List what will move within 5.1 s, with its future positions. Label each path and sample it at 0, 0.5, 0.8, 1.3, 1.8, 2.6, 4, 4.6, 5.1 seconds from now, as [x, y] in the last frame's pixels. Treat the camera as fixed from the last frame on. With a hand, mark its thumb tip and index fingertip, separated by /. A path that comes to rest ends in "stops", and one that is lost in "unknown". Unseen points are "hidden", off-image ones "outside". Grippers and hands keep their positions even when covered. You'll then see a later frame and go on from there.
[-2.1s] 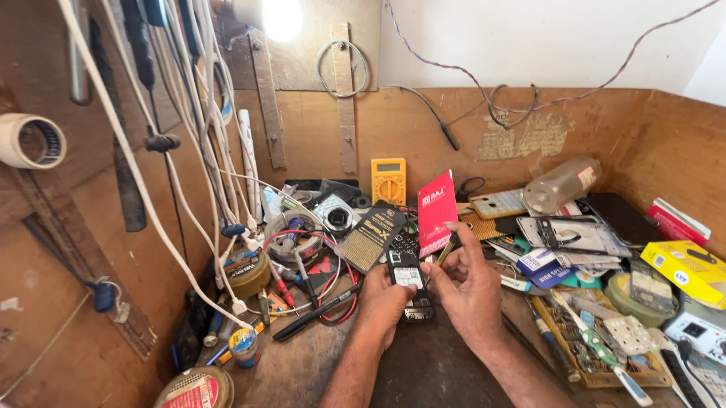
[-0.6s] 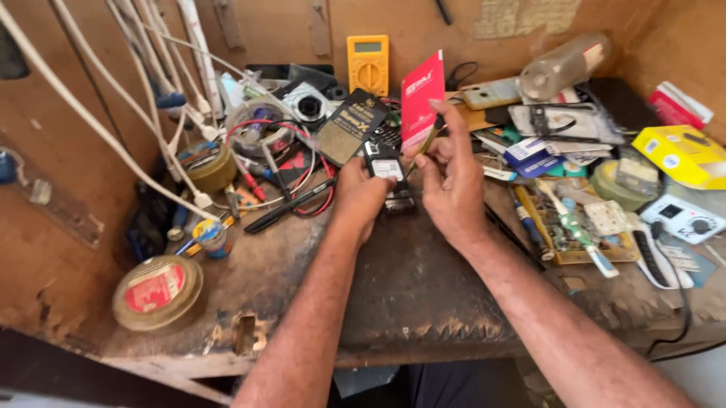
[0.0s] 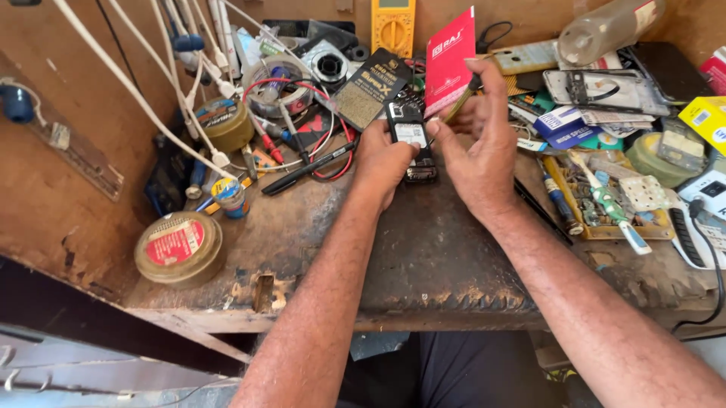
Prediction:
black mobile phone with open back: [412, 142] [412, 141] [410, 138] [414, 134] [414, 139] [413, 140] [404, 138] [432, 148] [424, 162]
small gold screwdriver with black cap: [456, 107] [456, 102] [446, 96] [461, 91] [460, 98] [458, 96] [492, 99] [502, 86] [501, 92]
left hand: [416, 144]/[411, 122] [416, 145]/[416, 122] [414, 140]/[412, 117] [419, 140]/[420, 114] [419, 142]/[422, 119] [418, 142]/[418, 120] [431, 128]/[407, 107] [431, 140]/[418, 112] [428, 127]/[420, 118]
right hand: [434, 123]/[472, 64] [429, 114]/[470, 59] [434, 107]/[456, 50] [444, 101]/[473, 45] [447, 106]/[485, 50] [448, 107]/[477, 53] [483, 103]/[522, 61] [494, 92]/[540, 43] [488, 97]/[542, 48]

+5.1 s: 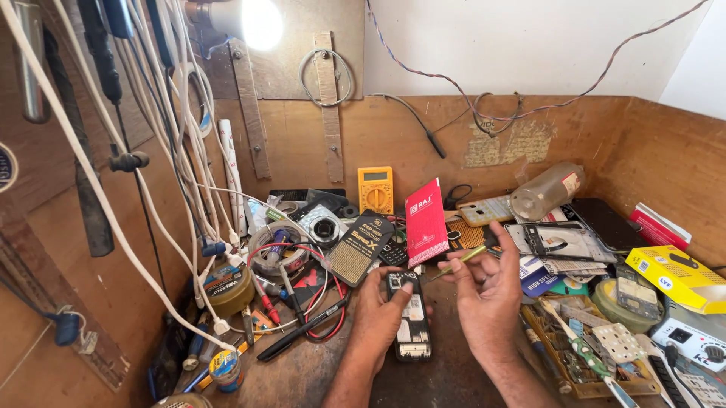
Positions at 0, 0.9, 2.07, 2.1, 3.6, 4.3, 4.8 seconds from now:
small gold screwdriver with black cap: [466, 257] [447, 255] [428, 262] [428, 263] [436, 262] stops
left hand: [409, 284]/[401, 273] [415, 292]/[414, 275] [413, 298]/[413, 286] [413, 297]/[413, 285] [414, 300]/[417, 289] stops
right hand: [456, 262]/[492, 224] [439, 261]/[466, 221] [416, 274]/[431, 229] [412, 275]/[429, 229] [427, 266]/[445, 225] [430, 257]/[447, 221] [439, 262]/[452, 224]

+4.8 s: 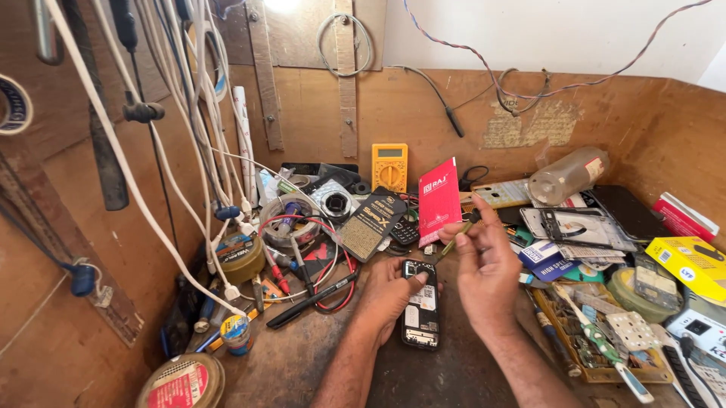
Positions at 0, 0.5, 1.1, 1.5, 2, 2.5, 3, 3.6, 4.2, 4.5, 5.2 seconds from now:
small gold screwdriver with black cap: [456, 239] [454, 235] [457, 238] [456, 236] [458, 236] [478, 272] [468, 263] [473, 271] [485, 262] [497, 223] [463, 228]
left hand: [427, 276]/[431, 270] [428, 276]/[430, 267] [426, 274]/[430, 268] [427, 274]/[431, 270] [428, 274]/[431, 267] [422, 265]/[425, 256] [423, 265]/[426, 257] [439, 274]/[435, 263] [433, 264]/[440, 260] [431, 265]/[436, 255] [430, 268]/[437, 253]
right hand: [456, 239]/[473, 200] [445, 240]/[464, 206] [458, 235]/[475, 197] [456, 236]/[476, 196] [452, 242]/[479, 198] [472, 241]/[469, 227] [443, 251]/[440, 251] [446, 258]/[451, 265] [477, 242]/[477, 228] [486, 224]/[486, 218] [453, 230]/[487, 194]

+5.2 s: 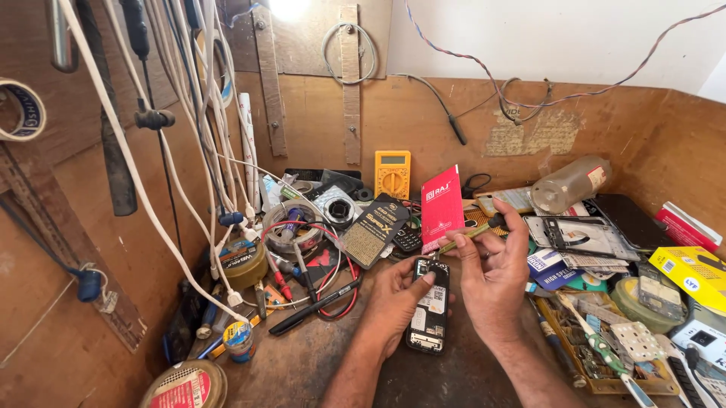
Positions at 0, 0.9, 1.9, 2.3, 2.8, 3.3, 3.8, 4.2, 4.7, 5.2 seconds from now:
small gold screwdriver with black cap: [468, 236] [436, 234] [443, 238] [440, 238] [437, 236] [440, 238] [442, 243] [445, 240] stops
left hand: [435, 275]/[441, 261] [438, 277]/[440, 261] [437, 279]/[440, 264] [438, 280]/[440, 268] [440, 282]/[442, 266] [436, 283]/[437, 265] [436, 286]/[436, 266] [436, 287]/[437, 275] stops
right hand: [458, 238]/[493, 202] [427, 239]/[445, 200] [437, 240]/[463, 199] [431, 243]/[451, 202] [423, 246]/[442, 204] [423, 250]/[448, 205] [428, 251]/[448, 208] [428, 247]/[455, 202] [425, 250]/[453, 207] [434, 251]/[457, 206]

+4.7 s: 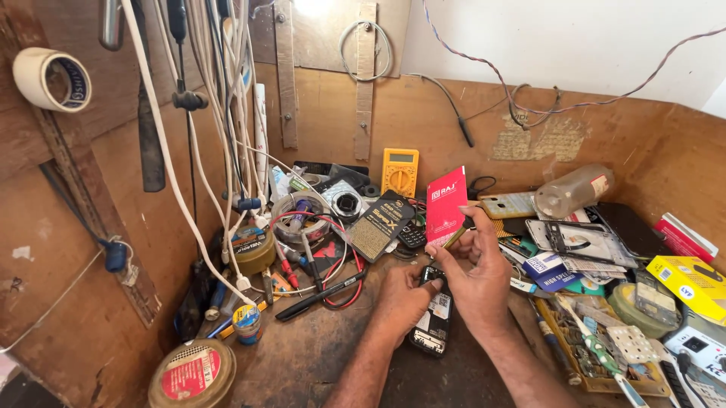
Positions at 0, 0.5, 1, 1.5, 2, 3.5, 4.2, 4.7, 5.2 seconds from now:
black mobile phone with open back: [432, 311] [434, 312] [434, 313] [436, 314] [437, 315] [442, 313] [441, 311] [432, 276] [458, 265]
small gold screwdriver with black cap: [453, 239] [458, 240] [456, 240] [462, 235] [465, 236] [470, 235] [493, 239] [519, 249] [519, 251]
left hand: [442, 283]/[443, 276] [443, 284]/[442, 279] [443, 287]/[442, 283] [445, 287]/[442, 284] [447, 287]/[446, 286] [448, 287]/[445, 289] [449, 283]/[444, 283] [441, 269]/[442, 254] [439, 271]/[456, 261]
right hand: [434, 248]/[464, 207] [443, 249]/[468, 206] [446, 248]/[467, 204] [447, 243]/[474, 203] [452, 235]/[478, 203] [449, 243]/[482, 205] [484, 243]/[532, 211] [514, 244]/[554, 222] [511, 246]/[548, 224]

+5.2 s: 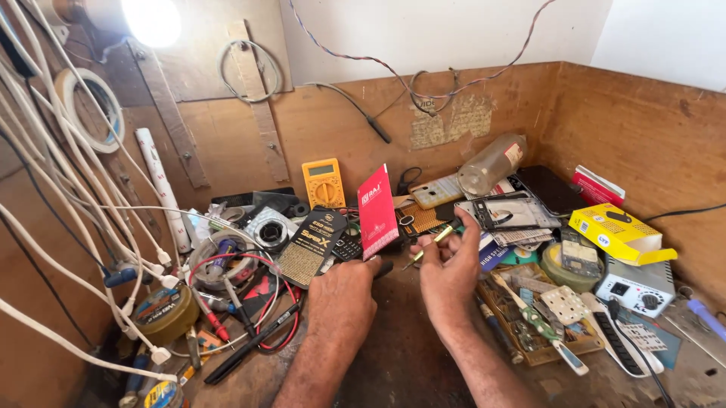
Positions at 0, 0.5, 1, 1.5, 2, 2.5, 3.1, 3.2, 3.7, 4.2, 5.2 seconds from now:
black mobile phone with open back: [380, 272] [375, 275] [361, 282] [360, 287] [366, 286] [362, 288] [360, 290] [358, 288] [358, 292] [354, 294] [360, 297]
small gold screwdriver with black cap: [434, 241] [434, 241] [426, 241] [419, 243] [376, 261] [364, 266] [357, 268] [351, 269] [352, 270] [349, 276] [345, 273]
left hand: [361, 284]/[378, 268] [356, 288]/[370, 275] [369, 276]/[368, 251] [347, 264]/[362, 257] [345, 276]/[352, 249] [345, 280]/[348, 250] [344, 280]/[347, 250] [345, 281]/[347, 250] [345, 283]/[348, 254] [345, 279]/[353, 259] [346, 277]/[353, 258]
right hand: [426, 239]/[455, 209] [423, 242]/[450, 211] [422, 239]/[449, 208] [419, 234]/[435, 215] [374, 258]/[379, 241] [361, 268]/[373, 229] [350, 277]/[361, 237] [344, 282]/[356, 239] [347, 283]/[349, 238] [339, 290]/[350, 239] [335, 282]/[340, 239]

